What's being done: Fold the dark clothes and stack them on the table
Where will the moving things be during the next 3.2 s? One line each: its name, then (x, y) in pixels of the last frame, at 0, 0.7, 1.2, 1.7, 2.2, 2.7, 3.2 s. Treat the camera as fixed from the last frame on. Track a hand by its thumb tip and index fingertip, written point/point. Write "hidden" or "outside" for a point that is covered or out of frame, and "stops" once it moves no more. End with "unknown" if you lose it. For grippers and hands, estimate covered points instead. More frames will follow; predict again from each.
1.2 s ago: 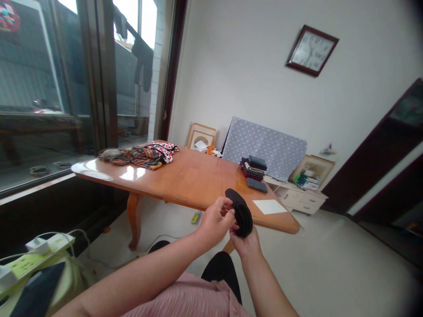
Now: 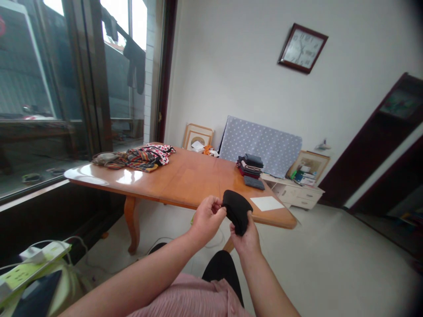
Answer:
folded black garment: (237, 211) (239, 211) (227, 214) (222, 219) (222, 215) (242, 196) (258, 174)
left hand: (224, 209)/(222, 208) (220, 206)/(216, 209) (220, 205)/(221, 211) (220, 206)/(224, 207) (219, 201)/(222, 205) (219, 185)/(215, 186) (214, 190)/(208, 187)
right hand: (248, 210)/(243, 210) (250, 210)/(246, 211) (243, 208)/(239, 203) (238, 210)/(235, 204) (235, 207)/(229, 208) (251, 192)/(249, 190) (264, 172)/(265, 172)

